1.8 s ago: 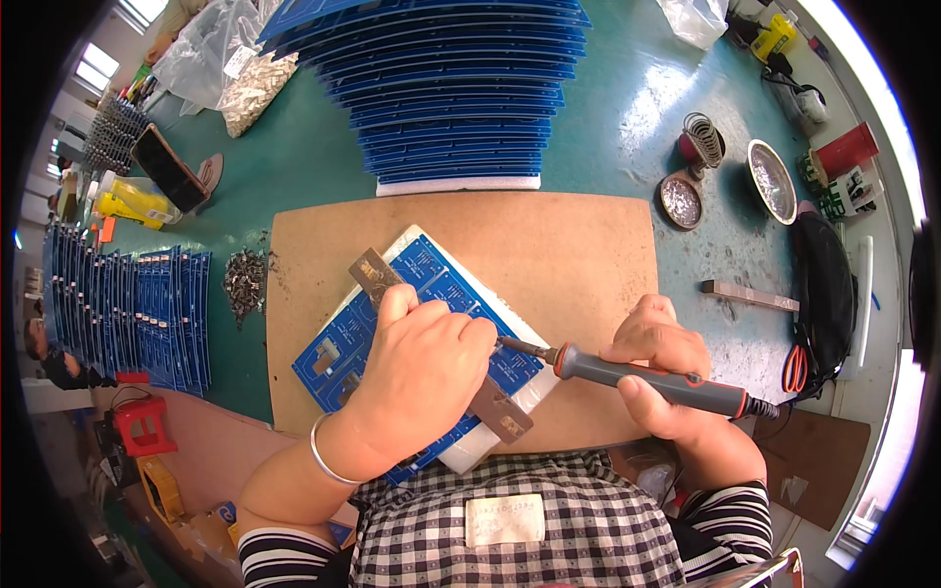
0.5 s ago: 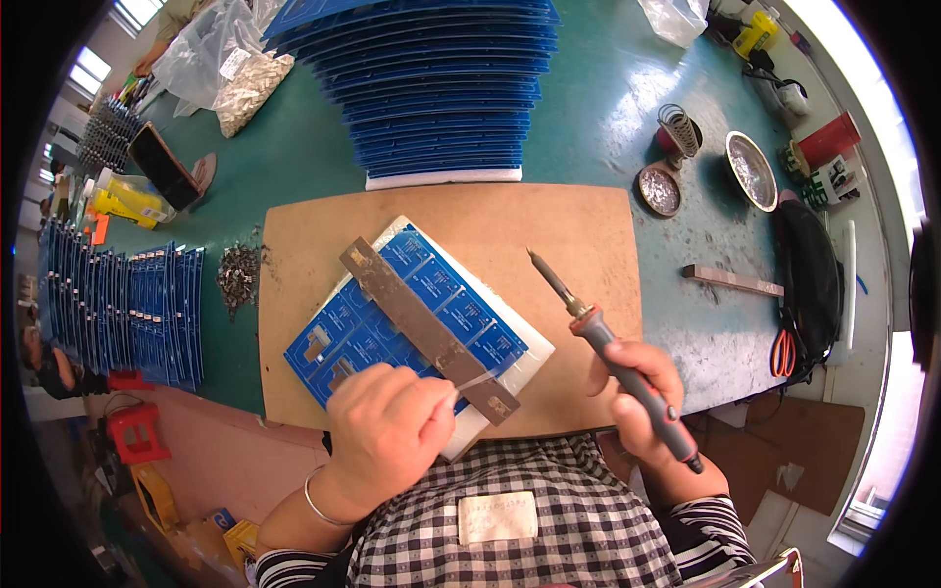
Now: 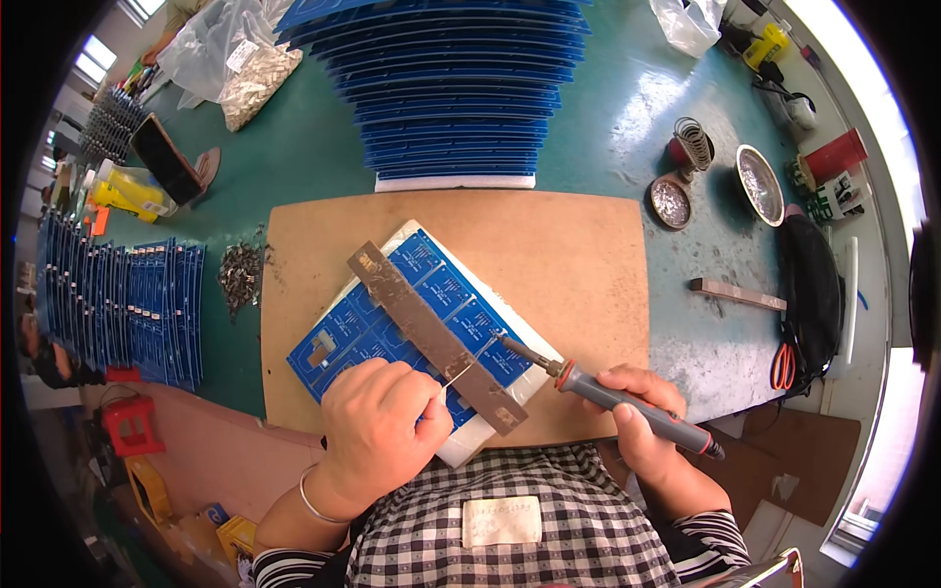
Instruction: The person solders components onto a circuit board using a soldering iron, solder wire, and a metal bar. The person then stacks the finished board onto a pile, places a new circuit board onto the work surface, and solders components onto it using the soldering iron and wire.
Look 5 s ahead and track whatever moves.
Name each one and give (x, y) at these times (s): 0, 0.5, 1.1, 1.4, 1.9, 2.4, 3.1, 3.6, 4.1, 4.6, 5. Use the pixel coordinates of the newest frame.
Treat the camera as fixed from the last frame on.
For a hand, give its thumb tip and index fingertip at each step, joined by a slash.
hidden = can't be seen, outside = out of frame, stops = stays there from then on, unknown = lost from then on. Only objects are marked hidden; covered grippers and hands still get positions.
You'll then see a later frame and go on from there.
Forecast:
grey and orange soldering iron: (610, 398) (609, 397) (641, 403) (636, 401) (632, 393) (636, 389) (639, 385) (651, 404) stops
thin solder wire: (462, 372) (464, 369) (489, 389) (489, 389) (490, 378) (490, 375) (490, 372) (504, 386) (504, 380) (508, 379) hidden
left hand: (423, 393)/(423, 399) (428, 392)/(425, 403) (452, 409)/(455, 409) (454, 407)/(455, 407) (455, 397)/(457, 401) unknown
right hand: (614, 410)/(598, 380) (612, 406)/(600, 376) (638, 415)/(628, 384) (633, 416)/(623, 384) (632, 413)/(620, 377) (637, 410)/(623, 373) (640, 404)/(625, 373) (644, 425)/(631, 393) stops

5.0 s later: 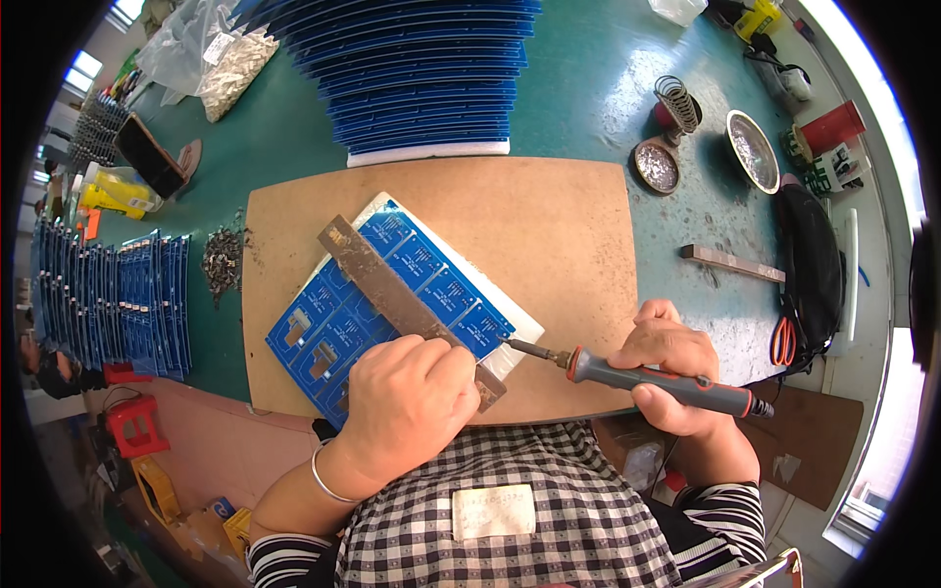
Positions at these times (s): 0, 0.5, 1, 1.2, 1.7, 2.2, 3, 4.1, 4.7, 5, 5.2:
grey and orange soldering iron: (637, 379) (738, 318) (749, 261) (746, 272) (745, 289) stops
left hand: (455, 372)/(452, 381) (342, 350)/(325, 370) (301, 413)/(307, 412) (317, 437)/(366, 443) (450, 463)/(476, 481) (484, 434)/(510, 456) (492, 557)/(492, 527) (473, 543)/(487, 514) (469, 541)/(481, 523) (448, 516)/(460, 475) (453, 531)/(470, 485)
right hand: (631, 398)/(617, 366) (748, 333)/(747, 320) (763, 284)/(745, 262) (763, 312)/(735, 281) (441, 570)/(391, 555) (439, 559)/(393, 544) (432, 521)/(388, 521) (427, 534)/(395, 522) (425, 545)/(386, 535) (458, 486)/(451, 467) (453, 484)/(447, 464)

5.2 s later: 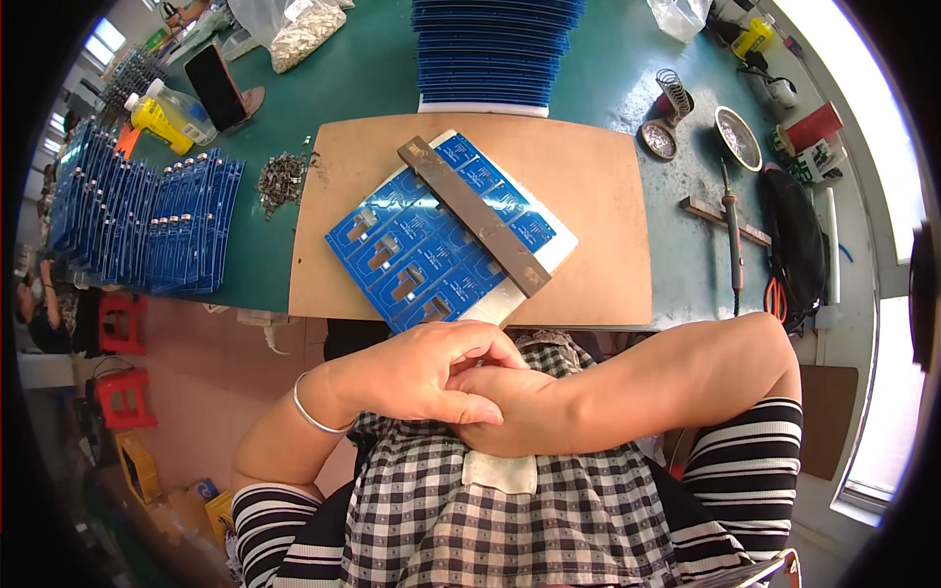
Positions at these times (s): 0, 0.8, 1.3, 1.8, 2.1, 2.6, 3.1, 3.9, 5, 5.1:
left hand: (498, 423)/(515, 375) (492, 428)/(498, 396) (490, 421)/(492, 392) (487, 421)/(488, 393) (489, 409)/(493, 376) (490, 386)/(507, 373) (486, 375)/(507, 374) (473, 391)/(493, 390) (497, 400)/(500, 391) (522, 400)/(521, 392)
right hand: (483, 407)/(476, 389) (471, 425)/(470, 416) (470, 427)/(465, 416) (468, 430)/(465, 417) (473, 428)/(474, 418) (487, 429)/(484, 417) (487, 429)/(479, 417) (459, 423)/(457, 419) (478, 417)/(463, 415) (471, 411)/(456, 408)

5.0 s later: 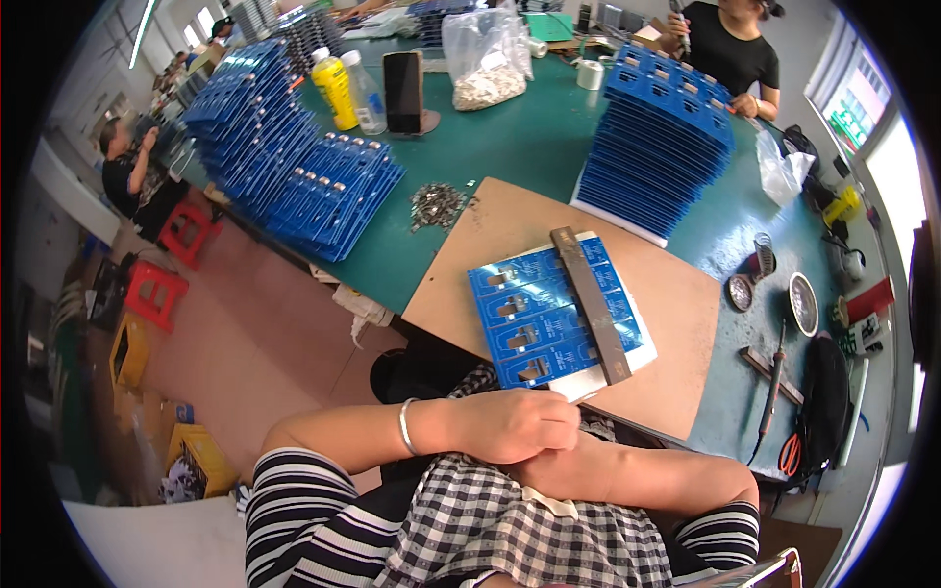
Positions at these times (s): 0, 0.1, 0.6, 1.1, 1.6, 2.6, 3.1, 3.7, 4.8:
flat rusty metal bar: (593, 303) (593, 303) (593, 303) (604, 296) (695, 374) (688, 369) (697, 366) (696, 364) (694, 374)
blue circuit board panel: (556, 315) (556, 315) (556, 315) (550, 306) (550, 301) (560, 303) (432, 205) (327, 174) (333, 173)
white foam pad with brown backing: (581, 316) (581, 316) (581, 316) (581, 316) (581, 316) (581, 316) (581, 316) (581, 316) (564, 335)
left hand: (557, 455)/(564, 449) (579, 461)/(582, 454) (443, 345)/(459, 338) (506, 338)/(513, 333) (482, 353)/(491, 331) (480, 356)/(493, 334) (381, 275)/(386, 255) (297, 206)/(300, 206) (198, 259)/(217, 214)
right hand: (520, 470)/(506, 464) (512, 464)/(500, 457) (580, 397)/(581, 365) (601, 316)/(611, 275) (682, 401)/(702, 366) (675, 402)/(695, 362) (689, 399)/(706, 356) (688, 399)/(705, 355) (576, 410)/(561, 363)

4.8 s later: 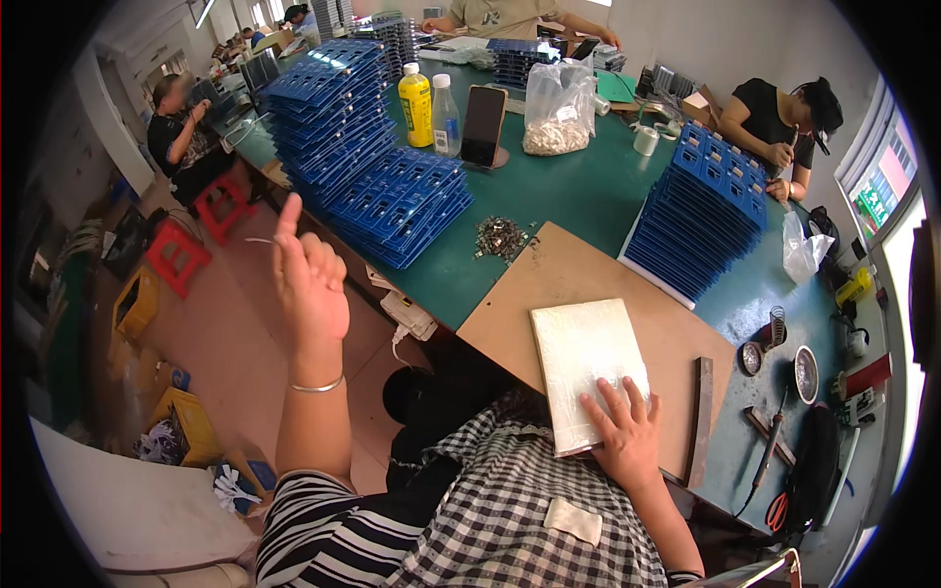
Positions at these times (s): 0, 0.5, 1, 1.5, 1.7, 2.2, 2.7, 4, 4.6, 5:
blue circuit board panel: (723, 171) (723, 171) (723, 171) (723, 171) (723, 171) (723, 171) (719, 171) (555, 340) (604, 421) (582, 382)
white foam pad with brown backing: (591, 375) (616, 359) (864, 215) (743, 138) (722, 152) (719, 159) (724, 123) (630, 288) (633, 404) (611, 374)
right hand: (588, 446)/(584, 400) (637, 415)/(648, 387) (909, 345)/(910, 320) (788, 170)/(782, 179) (766, 173)/(760, 183) (757, 177)/(754, 185) (772, 148)/(769, 147) (636, 301)/(658, 269) (635, 466)/(665, 445) (602, 480)/(594, 483)

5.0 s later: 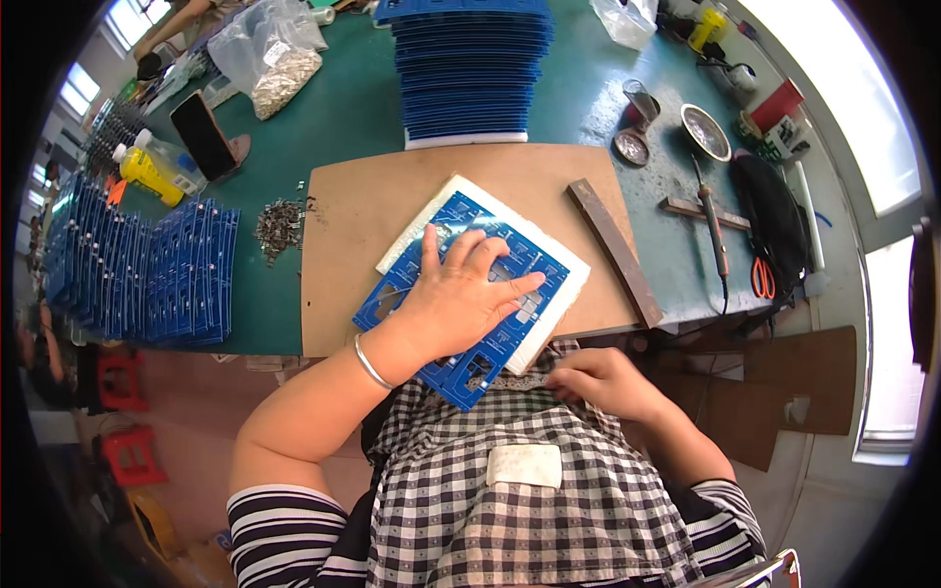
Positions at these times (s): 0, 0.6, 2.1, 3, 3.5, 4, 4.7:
grey and orange soldering iron: (712, 220) (712, 220) (707, 269) (627, 367) (622, 367) (619, 361) (628, 358)
thin solder wire: hidden hidden (474, 351) (500, 373) (501, 371) (501, 368) (503, 363)
flat rusty metal bar: (616, 251) (577, 245) (496, 263) stops
left hand: (513, 303)/(538, 277) (509, 298)/(514, 279) (441, 353)/(435, 352) (466, 392)/(469, 391) (466, 391)/(472, 390) (474, 385)/(474, 387) (472, 380)/(475, 383)
right hand: (557, 378)/(552, 382) (590, 279)/(592, 242) (719, 291)/(724, 279) (643, 375)/(647, 361) (632, 375)/(642, 358) (629, 370)/(636, 354) (637, 371)/(643, 352)

